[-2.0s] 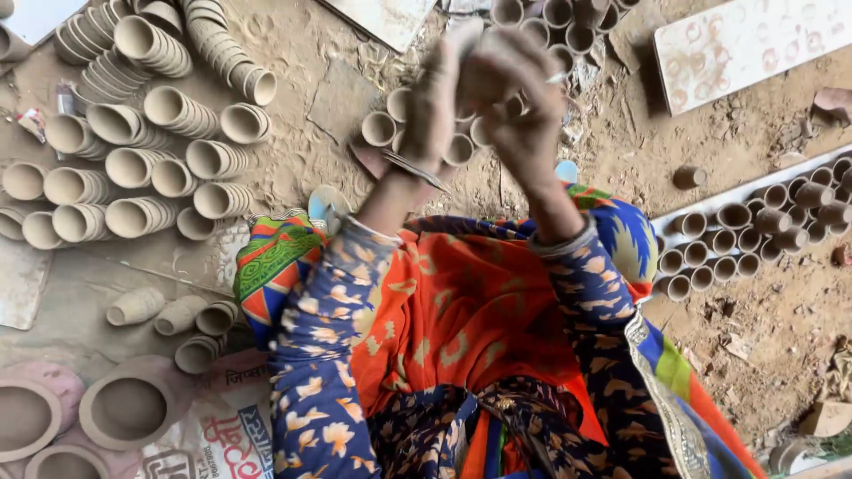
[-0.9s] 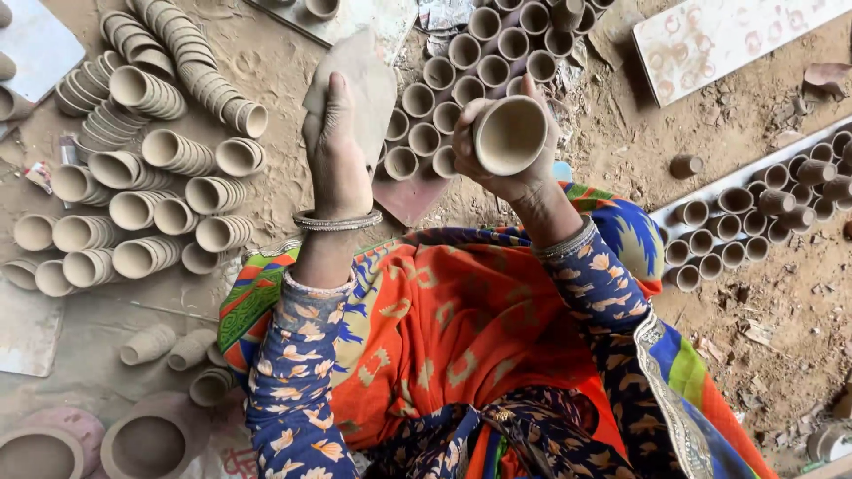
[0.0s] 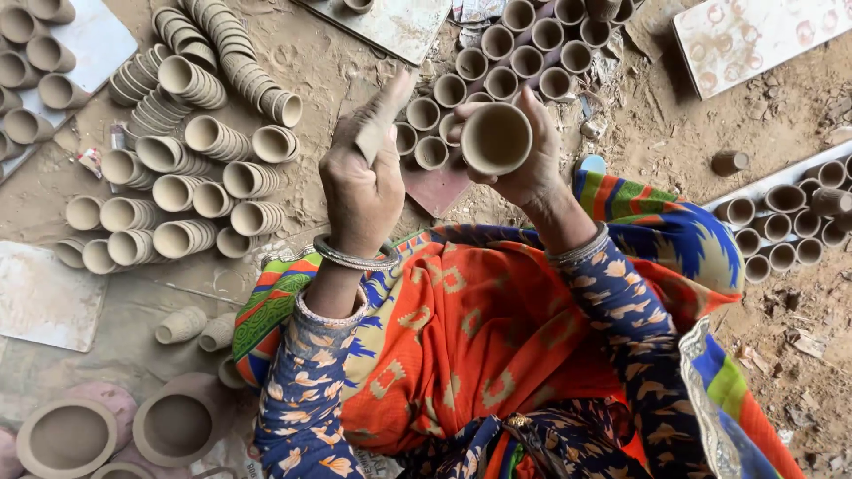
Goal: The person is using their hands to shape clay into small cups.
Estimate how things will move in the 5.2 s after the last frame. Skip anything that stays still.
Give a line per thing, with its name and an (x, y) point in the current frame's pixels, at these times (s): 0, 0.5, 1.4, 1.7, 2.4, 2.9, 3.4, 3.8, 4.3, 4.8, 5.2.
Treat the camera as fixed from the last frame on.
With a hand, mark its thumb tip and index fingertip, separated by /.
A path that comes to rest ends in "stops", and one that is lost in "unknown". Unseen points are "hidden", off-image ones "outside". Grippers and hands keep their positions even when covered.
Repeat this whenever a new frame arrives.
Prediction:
small patterned clay cup: (497, 138) (525, 175) (534, 181) (538, 177) (563, 182) (539, 172) (516, 176) hidden hidden hidden hidden
flat gray smoothing sheet: (382, 114) (442, 156) (514, 217) (483, 154) (430, 105) (458, 99) (479, 128) (476, 147) (474, 161) (494, 115) (478, 102)
left hand: (386, 121)/(394, 73) (492, 205)/(512, 176) (528, 220)/(544, 203) (508, 197)/(526, 182) (424, 103)/(438, 88) (452, 87)/(475, 48) (494, 154)/(502, 87) (531, 234)/(563, 196) (487, 138)/(499, 139) (520, 114)/(533, 69) (543, 126)/(555, 73)
right hand: (529, 83)/(463, 113) (546, 134)/(512, 143) (571, 153)/(535, 156) (572, 149)/(541, 151) (574, 142)/(537, 161) (549, 152)/(511, 157) (556, 155)/(517, 148) (529, 173)/(520, 151) (496, 171)/(482, 154) (512, 138)/(513, 121) (540, 157)/(540, 95)

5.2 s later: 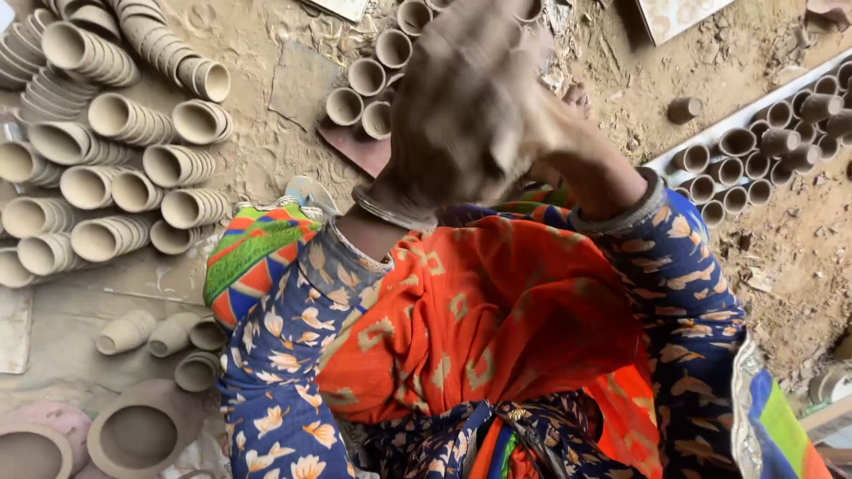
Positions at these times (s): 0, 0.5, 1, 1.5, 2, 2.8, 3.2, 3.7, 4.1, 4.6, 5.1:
small patterned clay cup: hidden (416, 83) (409, 76) hidden hidden (473, 66) (426, 31) (395, 64) (394, 78) stops
flat gray smoothing sheet: (410, 60) (390, 50) (372, 40) hidden hidden (341, 68) (373, 85) (355, 77) (334, 41) (439, 93) (394, 36)
left hand: (476, 69)/(480, 8) (370, 2)/outside (367, 10)/(419, 5) (435, 39)/outside (350, 0)/outside (275, 3)/outside (321, 35)/(373, 6) (313, 33)/outside (311, 38)/outside (464, 89)/(435, 8) (414, 26)/outside
right hand: (487, 109)/(476, 42) (408, 90)/(415, 45) (410, 57)/(421, 49) (398, 67)/(412, 57) (411, 99)/(393, 60) (473, 7)/(421, 45) outside (435, 41)/(413, 48) (425, 102)/(403, 88) (419, 103)/(404, 88) (423, 97)/(414, 87)

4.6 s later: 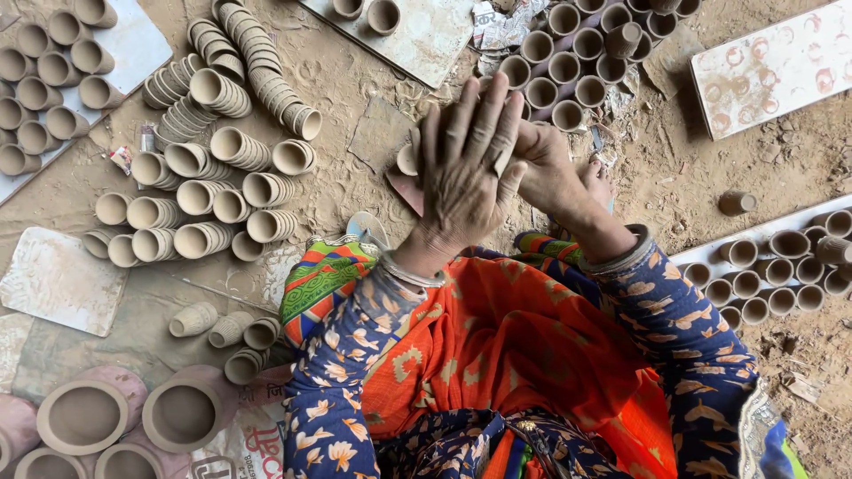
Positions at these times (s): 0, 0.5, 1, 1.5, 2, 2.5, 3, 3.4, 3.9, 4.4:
small patterned clay cup: (466, 135) (467, 134) (468, 132) (473, 146) (480, 139) (485, 134) (483, 138) (480, 142) (477, 148) hidden
flat gray smoothing sheet: (503, 157) (476, 107) (447, 82) (414, 101) (497, 152) (458, 123) (494, 151) (511, 188) (459, 98) (500, 149)
left hand: (524, 158)/(515, 93) (494, 103)/(491, 44) (424, 74)/(449, 31) (393, 106)/(413, 44) (520, 151)/(508, 85) (493, 144)/(464, 75) (520, 150)/(499, 87) (532, 180)/(531, 113) (437, 95)/(461, 48) (524, 152)/(510, 85)
right hand: (481, 161)/(472, 147) (486, 158)/(480, 148) (485, 165)/(477, 143) (485, 180)/(474, 159) (480, 167)/(479, 157) (479, 169)/(482, 163) (492, 170)/(490, 154) (485, 167)/(484, 163) (485, 185)/(475, 165) (495, 159)/(491, 145)

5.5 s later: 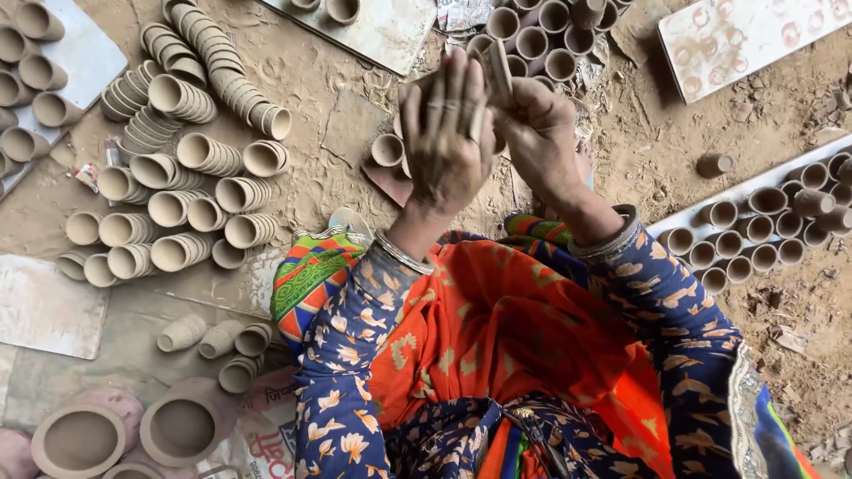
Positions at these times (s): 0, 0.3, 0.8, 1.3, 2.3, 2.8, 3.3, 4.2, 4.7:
small patterned clay cup: (495, 77) (491, 86) (454, 107) (470, 91) (499, 135) (512, 112) (526, 92) (525, 100) (528, 124)
flat gray smoothing sheet: (474, 122) (475, 132) (417, 90) (432, 121) (375, 86) (409, 96) (436, 104) (444, 110) (416, 115)
left hand: (487, 107)/(469, 60) (487, 120)/(466, 77) (384, 72)/(416, 57) (401, 74)/(443, 60) (368, 86)/(375, 42) (415, 103)/(417, 54) (444, 115)/(450, 70) (509, 153)/(508, 98) (433, 108)/(423, 48)
right hand: (491, 111)/(488, 105) (489, 116)/(489, 111) (474, 134)/(458, 107) (512, 73)/(475, 65) (506, 74)/(456, 137) (548, 46)/(483, 79) (557, 42)/(502, 66) (563, 66)/(531, 65) (483, 131)/(529, 87)

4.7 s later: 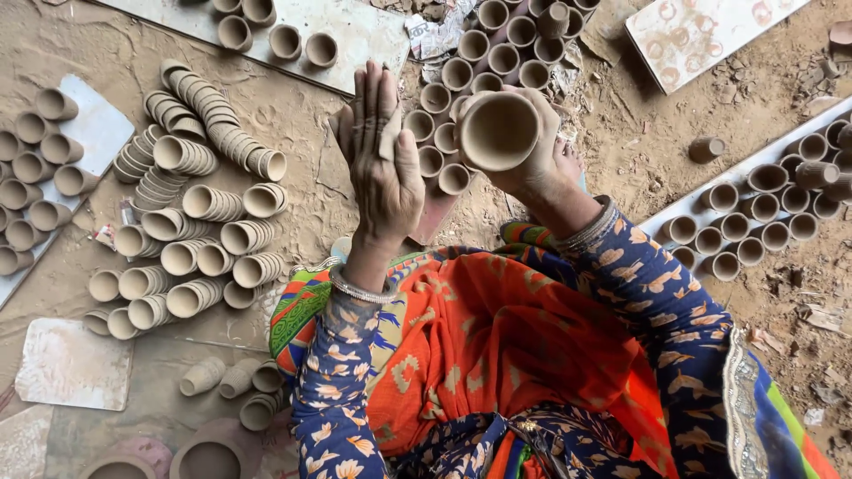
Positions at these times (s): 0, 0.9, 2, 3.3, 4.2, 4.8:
small patterned clay cup: (499, 130) hidden (418, 141) (458, 151) (486, 144) (428, 119)
flat gray smoothing sheet: (389, 136) (451, 136) (389, 162) (442, 176) (347, 136) (398, 172)
left hand: (403, 127)/(386, 75) (512, 162)/(508, 102) (426, 180)/(436, 165) (461, 164)/(461, 127) (377, 133)/(383, 118) (403, 160)/(423, 149)
right hand: (458, 142)/(495, 95) (464, 134)/(473, 105) (435, 111)/(422, 131) (473, 114)/(452, 128) (453, 163)/(458, 120) (481, 84)/(436, 123)

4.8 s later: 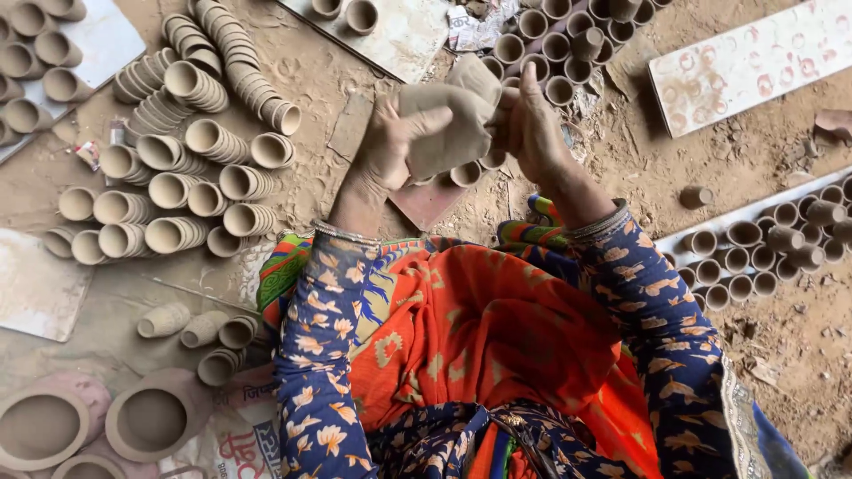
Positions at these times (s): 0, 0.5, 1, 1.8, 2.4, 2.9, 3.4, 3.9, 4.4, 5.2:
small patterned clay cup: (474, 88) (102, 262) (204, 377) (204, 357) stops
flat gray smoothing sheet: (443, 129) (187, 228) (223, 392) (271, 362) (283, 260) (302, 95) (347, 87) (339, 92) stops
small dark clay cup: (413, 164) (413, 164) (413, 164) (413, 164) (405, 165) (399, 166) (399, 156) (398, 144) (402, 156) (421, 177)
left hand: (452, 117)/(474, 110) (123, 232)/(127, 208) (232, 390)/(233, 382) (281, 351)/(282, 348) (314, 121)/(322, 136) (303, 83)/(317, 84) (347, 69)/(357, 73) (335, 67)/(345, 84) (329, 64)/(340, 86) (328, 65)/(341, 79)
right hand: (534, 65)/(476, 97) (468, 108)/(465, 114) (436, 131)/(443, 139) (426, 117)/(436, 120) (388, 130)/(393, 129) (397, 188)/(395, 186) (391, 175)/(387, 177) (409, 117)/(388, 129) (415, 118)/(369, 139) (396, 129)/(380, 167)

